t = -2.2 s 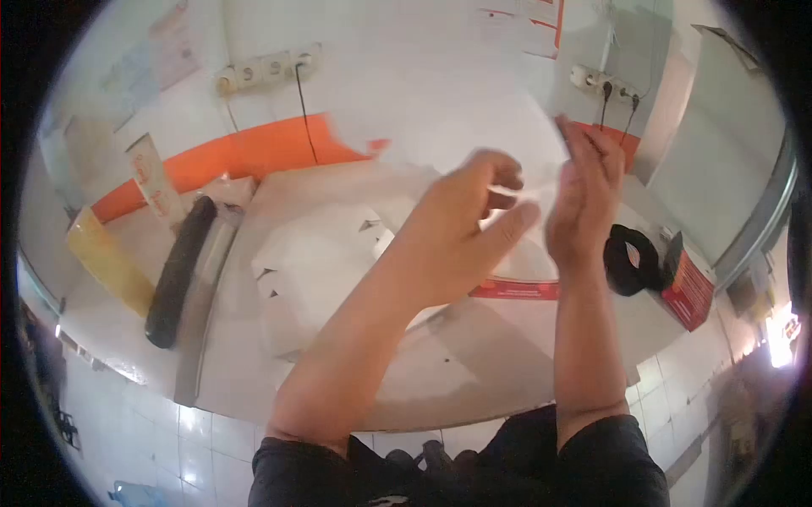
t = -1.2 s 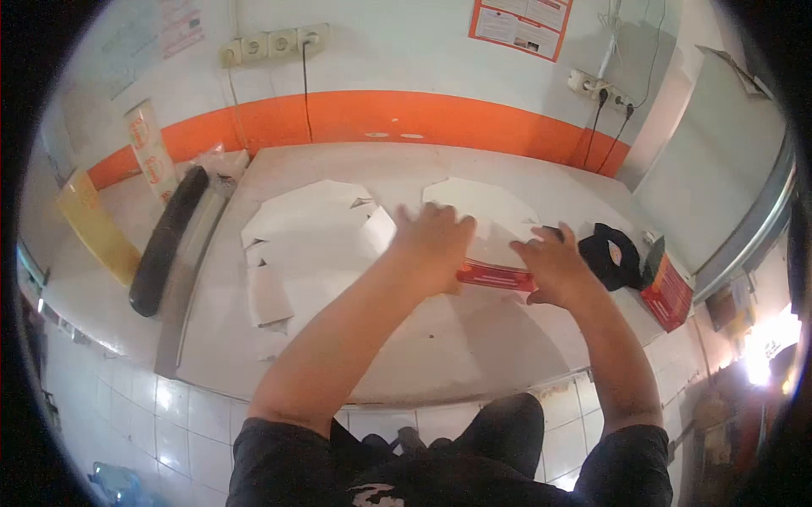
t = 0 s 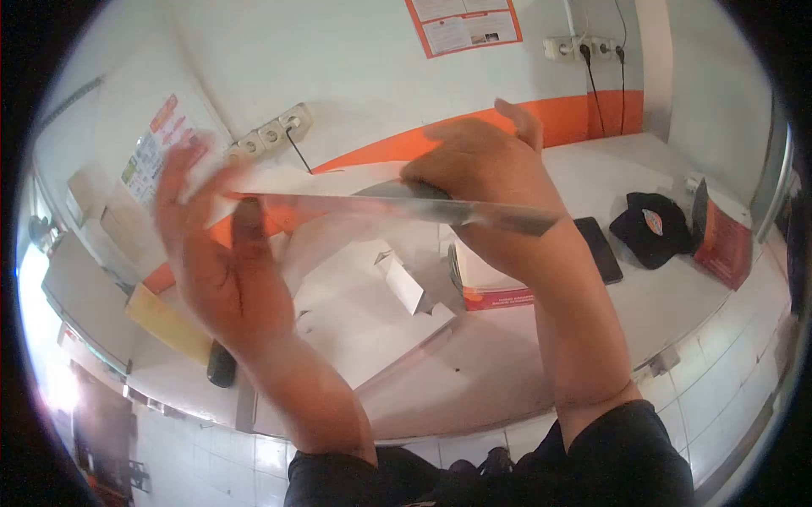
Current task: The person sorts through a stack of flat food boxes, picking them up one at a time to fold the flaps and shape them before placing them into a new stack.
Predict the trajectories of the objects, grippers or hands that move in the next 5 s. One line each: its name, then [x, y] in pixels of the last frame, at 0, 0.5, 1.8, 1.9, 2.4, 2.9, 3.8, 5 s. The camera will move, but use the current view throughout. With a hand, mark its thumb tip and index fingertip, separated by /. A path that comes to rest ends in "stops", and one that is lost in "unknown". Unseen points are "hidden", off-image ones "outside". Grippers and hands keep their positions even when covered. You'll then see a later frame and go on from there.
red and green food box: [387, 209] [366, 195] [328, 204] [310, 217] [286, 227] [364, 174] [489, 263] [476, 281]
red and green food box: [362, 311] [362, 311] [362, 311] [362, 311] [362, 311] [362, 311] [362, 311] [367, 195]
left hand: [249, 199]/[222, 163] [353, 249]/[337, 211] [255, 196]/[333, 186] [251, 198]/[305, 180] [278, 196]/[299, 179] [386, 218]/[401, 196] [489, 319]/[482, 301] [265, 210]/[215, 175]
right hand: [429, 189]/[411, 142] [408, 168]/[452, 87] [400, 188]/[380, 142] [362, 268]/[347, 204] [360, 267]/[341, 207] [456, 175]/[444, 137] [559, 302]/[541, 285] [426, 205]/[417, 174]

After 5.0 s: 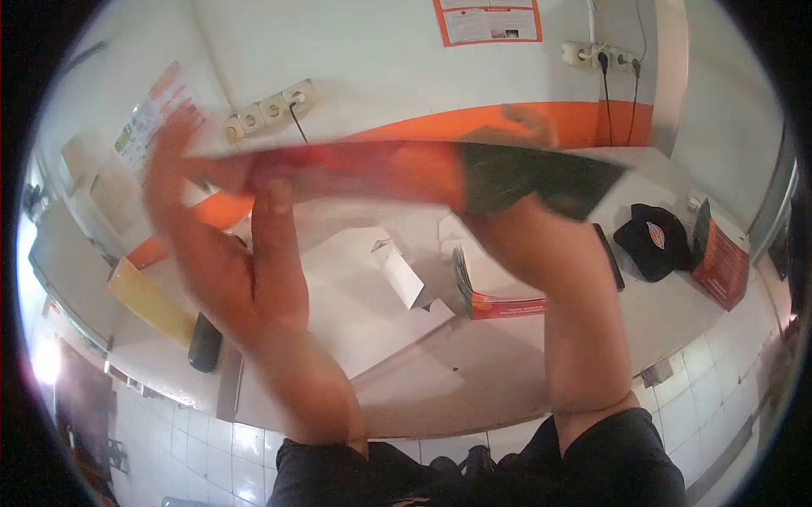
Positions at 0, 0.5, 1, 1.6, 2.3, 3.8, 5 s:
red and green food box: [393, 175] [369, 203] [344, 213] [333, 160] [241, 219] [472, 281] [472, 281]
red and green food box: [362, 302] [362, 302] [362, 302] [362, 302] [362, 302] [362, 302] [327, 170]
left hand: [275, 180]/[218, 132] [356, 243]/[328, 202] [353, 208]/[350, 193] [396, 286]/[384, 234] [256, 165]/[302, 154] [408, 349]/[403, 296] [346, 238]/[323, 194]
right hand: [453, 194]/[447, 158] [428, 179]/[502, 55] [421, 197]/[426, 147] [533, 89]/[537, 68] [353, 249]/[343, 188] [534, 298]/[510, 235] [477, 142]/[496, 87]

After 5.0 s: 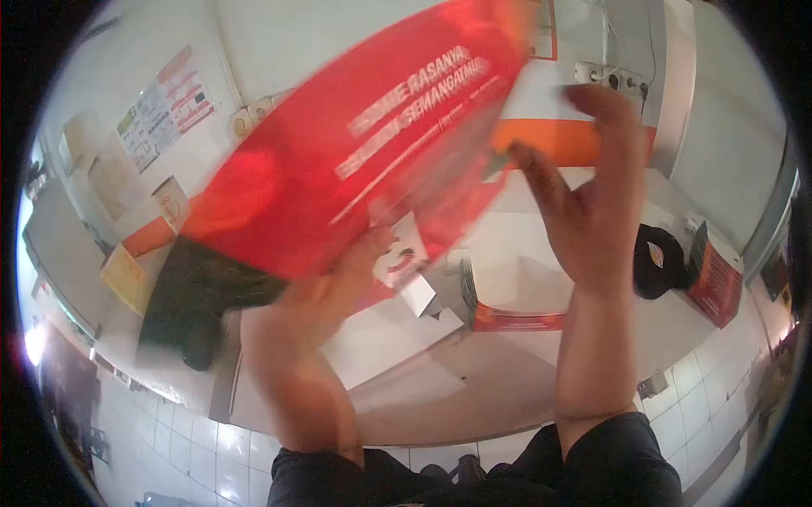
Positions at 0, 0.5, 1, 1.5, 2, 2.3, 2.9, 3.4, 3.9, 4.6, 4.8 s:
red and green food box: [368, 171] [444, 207] [371, 155] [358, 200] [341, 165] [507, 212] [513, 273] [507, 300] stops
red and green food box: [381, 332] [381, 332] [381, 332] [381, 332] [381, 332] [381, 332] [381, 332] [381, 332] [360, 219] [407, 182] [474, 167]
left hand: [386, 243]/[357, 195] [406, 226]/[394, 201] [391, 223]/[391, 210] [268, 165]/[333, 136] [394, 186]/[419, 156] [502, 304]/[493, 263] [485, 329]/[481, 313] [412, 360]/[406, 315] [326, 228]/[327, 226] [382, 238]/[355, 196] [424, 250]/[424, 212]
right hand: [528, 161]/[552, 111] [473, 210]/[508, 156] [546, 129]/[543, 84] [469, 319]/[432, 203] [426, 211]/[416, 153] [575, 231]/[582, 205] [556, 332]/[546, 311] [552, 309]/[537, 234] [509, 229]/[513, 136] [509, 185]/[559, 111] [430, 276]/[443, 205]

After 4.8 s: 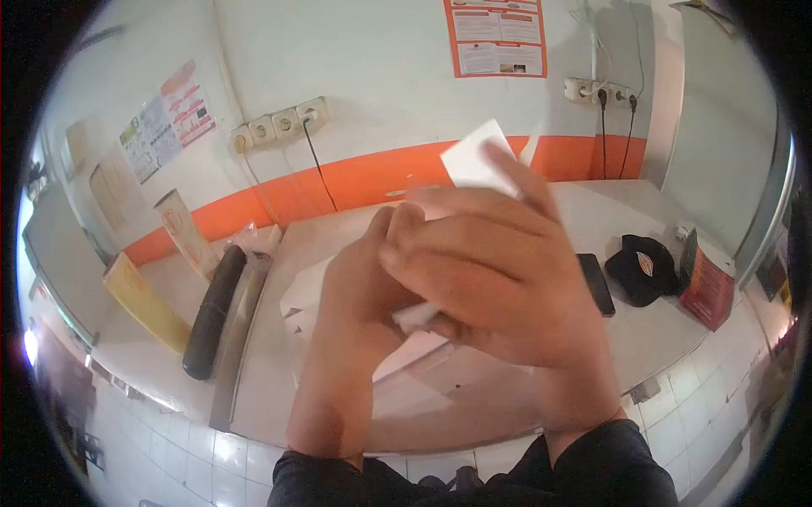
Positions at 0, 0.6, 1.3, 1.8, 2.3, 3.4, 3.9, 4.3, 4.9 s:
red and green food box: [457, 190] [372, 218] [320, 218] [282, 226] [403, 185] [498, 294] [529, 325] stops
red and green food box: [387, 355] [387, 355] [387, 355] [387, 355] [387, 355] [387, 355] [387, 355] [373, 336] [487, 169]
left hand: [416, 264]/[416, 229] [384, 221]/[376, 205] [272, 194]/[325, 160] [322, 179]/[340, 172] [450, 250]/[451, 219] [490, 344]/[488, 318] [384, 379]/[381, 345] [371, 360]/[370, 349] [330, 186]/[266, 101]
right hand: [420, 284]/[429, 224] [421, 230]/[432, 169] [441, 299]/[406, 211] [439, 298]/[403, 219] [503, 201]/[500, 157] [552, 344]/[540, 318] [501, 330]/[490, 273] [520, 333]/[510, 324] [525, 213]/[527, 174]

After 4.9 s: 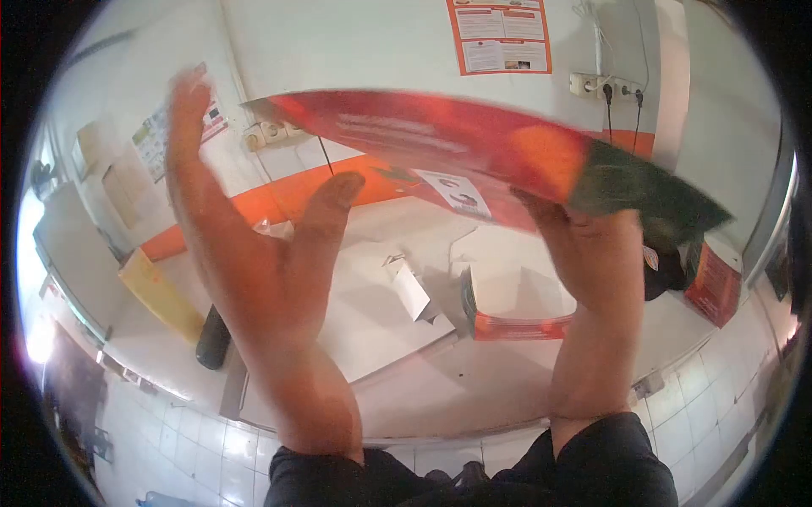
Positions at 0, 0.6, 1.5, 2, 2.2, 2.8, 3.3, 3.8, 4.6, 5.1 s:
red and green food box: [469, 158] [448, 225] [372, 204] [378, 210] [359, 216] [367, 188] [345, 192] [502, 280] [521, 278] [503, 296]
left hand: [329, 176]/[273, 106] [435, 259]/[437, 219] [374, 204]/[373, 191] [383, 221]/[383, 205] [384, 223]/[382, 207] [337, 204]/[382, 158] [370, 189]/[392, 168] [492, 342]/[487, 304] [496, 327]/[497, 312] [388, 365]/[386, 331]
right hand: [514, 201]/[515, 164] [439, 258]/[453, 193] [447, 212]/[471, 167] [429, 227]/[438, 187] [412, 233]/[420, 173] [499, 185]/[476, 136] [412, 242]/[400, 186] [554, 285]/[566, 257] [562, 318]/[561, 301] [523, 311]/[522, 244]

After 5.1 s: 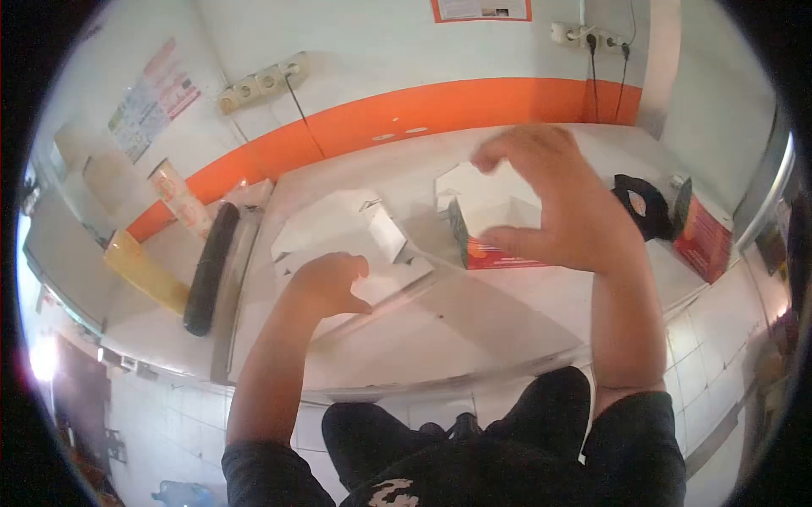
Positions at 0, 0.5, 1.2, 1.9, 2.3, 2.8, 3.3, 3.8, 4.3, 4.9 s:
red and green food box: [343, 253] [303, 172] [366, 147] [411, 138] [377, 106] [330, 125] [325, 132] [473, 108] [503, 216] [501, 217]
left hand: [367, 310]/[364, 274] [279, 163]/[284, 159] [357, 164]/[351, 143] [347, 136]/[339, 120] [376, 208]/[378, 174] [275, 117]/[303, 105] [285, 118]/[317, 110] [465, 208]/[459, 165] [468, 266]/[466, 242] [449, 268]/[446, 226]
right hand: [496, 238]/[490, 165] [446, 148]/[441, 92] [414, 94]/[469, 20] [378, 138]/[392, 86] [530, 42]/[525, 36] [350, 213]/[341, 147] [335, 193]/[336, 109] [534, 133]/[542, 113] [528, 254]/[516, 211] [538, 260]/[513, 223]

